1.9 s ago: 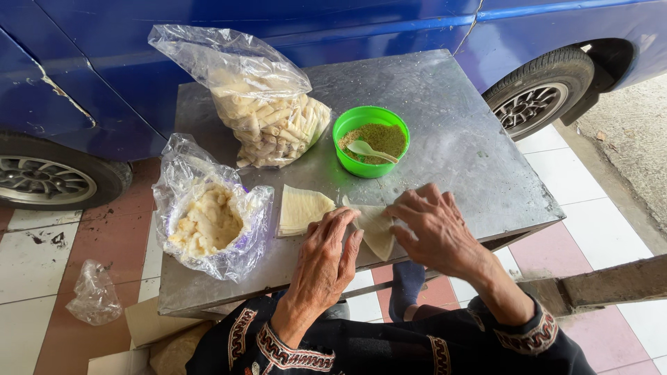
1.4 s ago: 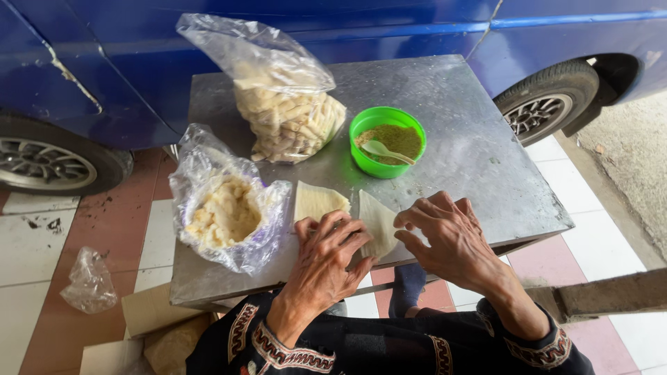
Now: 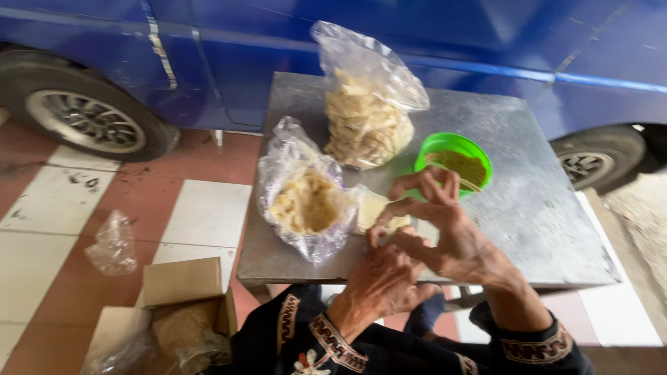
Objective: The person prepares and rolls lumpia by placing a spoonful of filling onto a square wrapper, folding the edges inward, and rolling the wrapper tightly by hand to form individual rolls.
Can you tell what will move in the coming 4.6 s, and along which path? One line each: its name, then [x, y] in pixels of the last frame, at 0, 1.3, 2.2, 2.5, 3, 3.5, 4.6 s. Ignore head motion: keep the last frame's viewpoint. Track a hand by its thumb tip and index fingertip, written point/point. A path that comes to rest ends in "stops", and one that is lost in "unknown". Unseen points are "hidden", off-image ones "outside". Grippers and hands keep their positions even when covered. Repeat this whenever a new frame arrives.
pale plastic spoon: [454, 176] [454, 176] [454, 176] [454, 176] [454, 176] [455, 156] [467, 237]
thin lumpia wrapper: [398, 223] [430, 241] [431, 241] [435, 240] [438, 244] stops
left hand: [439, 290]/[430, 251] [436, 293]/[430, 267] [436, 291]/[432, 265] [435, 289]/[432, 263] [432, 286]/[431, 262] [431, 284]/[433, 262] [427, 282]/[434, 252]
right hand: [395, 245]/[385, 224] [448, 241]/[430, 216] [450, 227]/[421, 211] [450, 225]/[434, 213] [470, 189]/[472, 177] [475, 167]/[471, 168] [513, 238]/[495, 239]

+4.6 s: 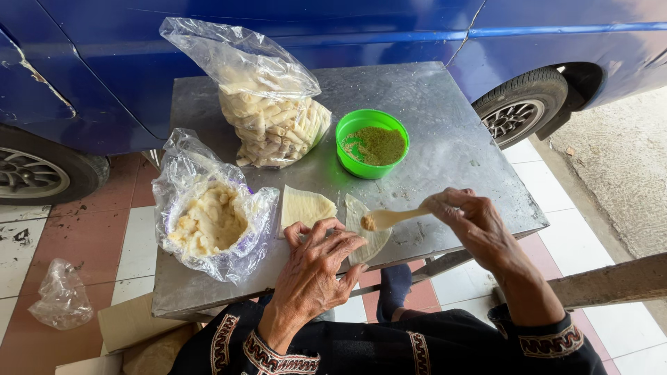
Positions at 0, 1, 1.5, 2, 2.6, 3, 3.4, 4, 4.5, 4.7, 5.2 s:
pale plastic spoon: [394, 217] [397, 230] [407, 216] [376, 153] [375, 161] stops
thin lumpia wrapper: [367, 231] [363, 230] [363, 229] [367, 230] [366, 230] [363, 228] [362, 224] [358, 222] stops
left hand: [361, 270]/[362, 240] [345, 266]/[342, 253] [346, 265]/[335, 253] [354, 273]/[345, 243] [353, 265]/[346, 247] [362, 268]/[351, 238] [357, 256]/[358, 230] [352, 250]/[356, 224] [365, 254]/[358, 238] [369, 261]/[359, 238] [358, 243]/[357, 237]
right hand: [436, 208]/[424, 212] [429, 231]/[427, 226] [455, 216]/[443, 217] [401, 144]/[400, 145] [404, 236]/[399, 225] [381, 236]/[386, 223] [380, 240]/[379, 225] [380, 240]/[369, 226] [378, 244]/[369, 227] [381, 244]/[370, 229] [374, 252]/[367, 231]

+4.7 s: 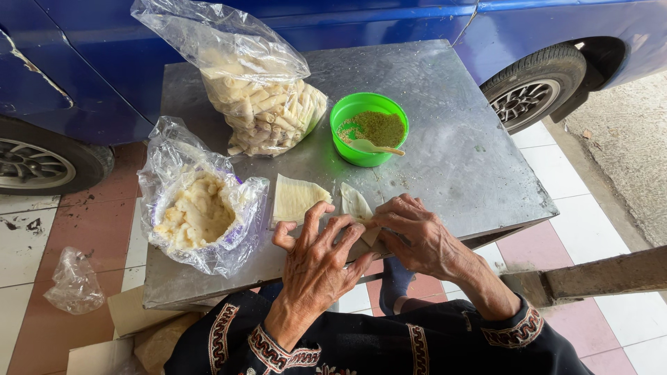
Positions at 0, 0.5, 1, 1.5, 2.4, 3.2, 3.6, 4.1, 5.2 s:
thin lumpia wrapper: [360, 213] [357, 212] [353, 207] [351, 206] [350, 206] [348, 202] [349, 200] stops
left hand: [368, 255]/[358, 231] [356, 236]/[356, 229] [355, 230]/[353, 223] [352, 227]/[351, 223] [354, 231]/[350, 223] [354, 226]/[347, 222] [349, 223]/[348, 212] [350, 225]/[348, 213] [342, 223]/[340, 203]
right hand: [381, 237]/[370, 221] [375, 245]/[367, 223] [368, 226]/[363, 215] [362, 220]/[363, 211] [358, 221]/[360, 214] [371, 220]/[356, 212] [359, 216]/[355, 208] [364, 216]/[355, 209] [365, 208]/[350, 197]

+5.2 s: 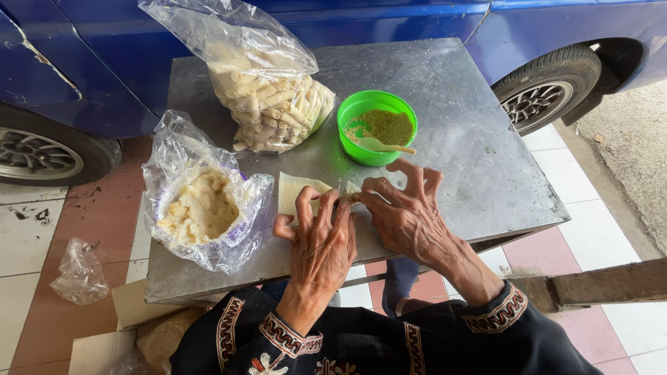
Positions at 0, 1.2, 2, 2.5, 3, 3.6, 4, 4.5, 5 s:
thin lumpia wrapper: [353, 195] [342, 189] [343, 178] hidden hidden hidden hidden hidden hidden
thin lumpia wrapper: hidden hidden hidden hidden [299, 212] [314, 203] [347, 188] [362, 220] [356, 226]
left hand: [347, 222]/[346, 202] [335, 222]/[328, 179] [334, 218]/[313, 187] [308, 209]/[308, 192] [236, 218]/[283, 187] [297, 225]/[287, 186] [304, 221]/[285, 187] [346, 251]/[347, 235] [348, 245]/[340, 225]
right hand: [370, 208]/[356, 196] [358, 195]/[346, 178] [350, 195]/[347, 179] outside [311, 209]/[309, 197] [313, 190]/[316, 182] [368, 169]/[353, 183] [373, 255]/[366, 237] [319, 239]/[302, 215]

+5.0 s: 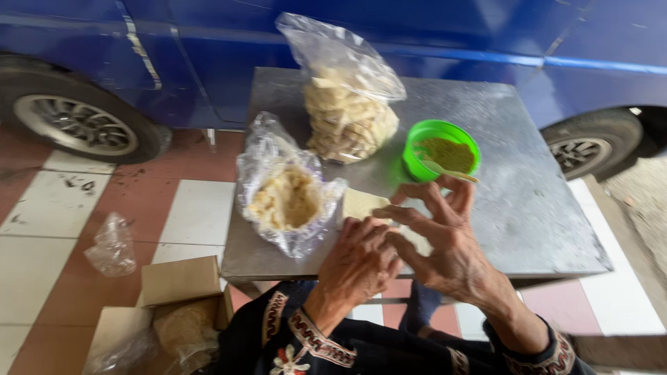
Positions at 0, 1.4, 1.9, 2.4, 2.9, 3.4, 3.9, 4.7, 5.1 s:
pale plastic spoon: [447, 172] [447, 172] [447, 172] [447, 172] [447, 172] [456, 162] [457, 164] [434, 241] [450, 241]
left hand: [402, 255]/[395, 235] [402, 266]/[398, 248] [404, 265]/[400, 249] [402, 263]/[400, 249] [401, 259]/[396, 252] [400, 259]/[399, 243] [401, 261]/[395, 240] stops
right hand: [389, 242]/[382, 217] [434, 243]/[414, 224] [446, 243]/[414, 228] [437, 240]/[413, 222] [471, 213]/[470, 197] [478, 165]/[478, 163] [499, 165]/[486, 162] [470, 239]/[463, 235] [484, 245]/[482, 239]

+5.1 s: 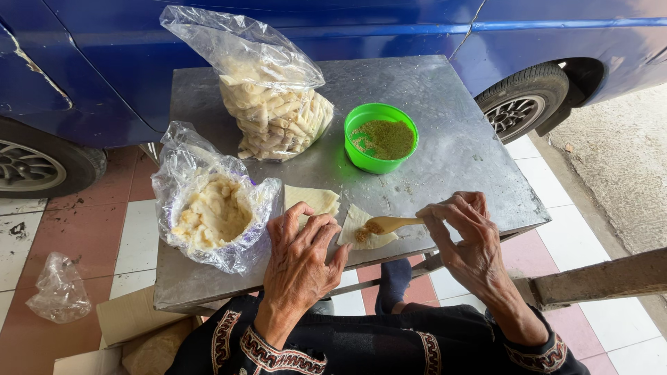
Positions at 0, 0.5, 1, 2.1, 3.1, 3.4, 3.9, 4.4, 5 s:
pale plastic spoon: [392, 223] [403, 211] [390, 136] [380, 146] stops
left hand: [347, 250]/[335, 231] [346, 252]/[336, 232] [346, 256]/[338, 237] [349, 256]/[343, 236] [354, 244]/[353, 236] [360, 254]/[356, 241] [355, 245]/[353, 234] [355, 244]/[356, 233] [358, 240]/[360, 226]
right hand: [424, 220]/[422, 214] [444, 204]/[433, 207] [404, 141]/[402, 130] [391, 246]/[380, 234] [381, 245]/[373, 233] [380, 245]/[370, 231] [373, 259]/[369, 239] [369, 259]/[368, 240] [379, 238]/[370, 226]

